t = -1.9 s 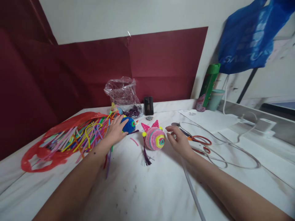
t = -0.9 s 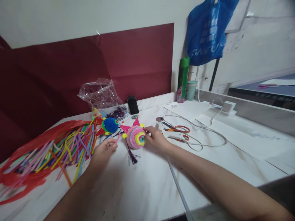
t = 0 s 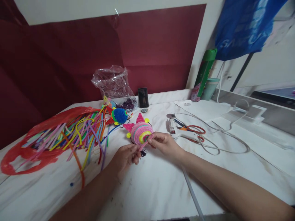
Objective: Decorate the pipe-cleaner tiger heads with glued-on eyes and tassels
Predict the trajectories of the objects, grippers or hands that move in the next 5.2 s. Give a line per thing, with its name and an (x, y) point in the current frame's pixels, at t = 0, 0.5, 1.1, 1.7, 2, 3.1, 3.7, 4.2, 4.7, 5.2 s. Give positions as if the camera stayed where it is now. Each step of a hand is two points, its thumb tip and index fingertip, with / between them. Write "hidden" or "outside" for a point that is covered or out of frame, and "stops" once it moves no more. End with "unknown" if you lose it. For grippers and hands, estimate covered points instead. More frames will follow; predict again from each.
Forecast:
short pink pipe-cleaner piece: (144, 145) (145, 148) (141, 146) (144, 163) (138, 162) (141, 153) stops
left hand: (140, 148)/(140, 153) (144, 156)/(140, 161) (139, 149)/(140, 151) (143, 153)/(143, 157) (144, 155)/(143, 158) (144, 154)/(140, 159) (143, 153)/(140, 157) (142, 150)/(139, 156) (143, 154)/(140, 159) (142, 153)/(140, 157)
right hand: (147, 141)/(150, 145) (147, 143)/(148, 147) (145, 146)/(144, 151) (143, 149)/(143, 152) (143, 150)/(145, 154) (144, 151)/(146, 156) (142, 151)/(144, 155) (141, 151)/(142, 151) (145, 152)/(145, 157) (143, 151)/(143, 154)

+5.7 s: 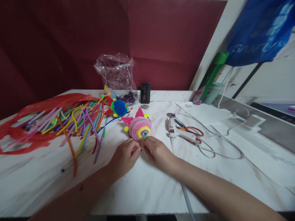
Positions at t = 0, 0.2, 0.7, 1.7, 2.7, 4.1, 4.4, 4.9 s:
short pink pipe-cleaner piece: (139, 146) (138, 146) (140, 145) (138, 147) (139, 147) (140, 141) (141, 140) (143, 142)
left hand: (137, 149)/(138, 153) (136, 147)/(136, 151) (138, 146)/(138, 150) (135, 147)/(136, 151) (136, 148)/(138, 152) (138, 139)/(139, 144) (138, 139)/(139, 144) (140, 141)/(141, 146)
right hand: (143, 146)/(143, 153) (140, 146)/(140, 147) (145, 144)/(145, 148) (140, 147)/(141, 149) (142, 147)/(141, 151) (144, 141)/(144, 144) (142, 141)/(143, 144) (146, 142)/(146, 146)

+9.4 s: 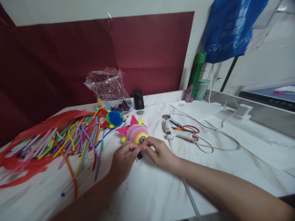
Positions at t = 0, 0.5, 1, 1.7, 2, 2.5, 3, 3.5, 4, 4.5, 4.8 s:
short pink pipe-cleaner piece: (141, 148) (139, 148) (142, 153) (141, 149) (142, 151) (142, 149) (146, 140) (144, 140) (142, 139) (142, 137) (141, 140)
left hand: (138, 149)/(139, 152) (136, 148)/(136, 152) (139, 154)/(138, 160) (139, 149)/(139, 153) (141, 153)/(138, 155) (138, 149)/(138, 155) (139, 145)/(139, 135) (138, 142)/(140, 134) (138, 141)/(139, 133) (134, 138)/(132, 134) (138, 141)/(136, 134)
right hand: (144, 146)/(146, 152) (139, 149)/(141, 153) (143, 154)/(144, 160) (140, 150)/(143, 155) (143, 154)/(144, 159) (140, 149)/(144, 155) (146, 140)/(150, 145) (145, 140)/(148, 143) (145, 140)/(144, 142) stops

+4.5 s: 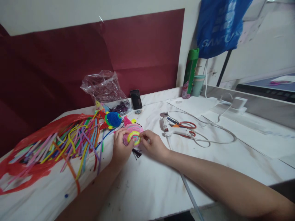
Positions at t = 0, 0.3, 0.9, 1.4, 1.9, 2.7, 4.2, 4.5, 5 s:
short pink pipe-cleaner piece: (139, 136) (138, 139) (145, 146) stops
white hot glue gun: (171, 129) (171, 129) (171, 129) (171, 129) (164, 124) (147, 136) (146, 143) stops
left hand: (132, 137)/(129, 134) (136, 140)/(133, 133) (135, 140)/(129, 130) (134, 140)/(127, 128) stops
right hand: (143, 139)/(139, 138) (142, 139)/(140, 140) (149, 143)/(148, 145) (169, 121)/(167, 120) (173, 129)/(170, 128) (154, 144)/(155, 147) (155, 148)/(154, 152) stops

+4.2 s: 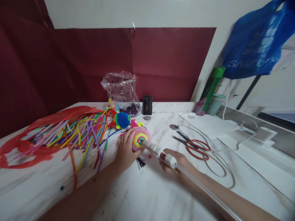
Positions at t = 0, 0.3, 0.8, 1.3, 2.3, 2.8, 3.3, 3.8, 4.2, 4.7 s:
white hot glue gun: (161, 154) (160, 154) (161, 154) (165, 154) (164, 149) stops
left hand: (139, 146)/(136, 130) (139, 146)/(136, 131) (140, 146)/(137, 131) (142, 147)/(138, 131) (143, 143)/(141, 127) stops

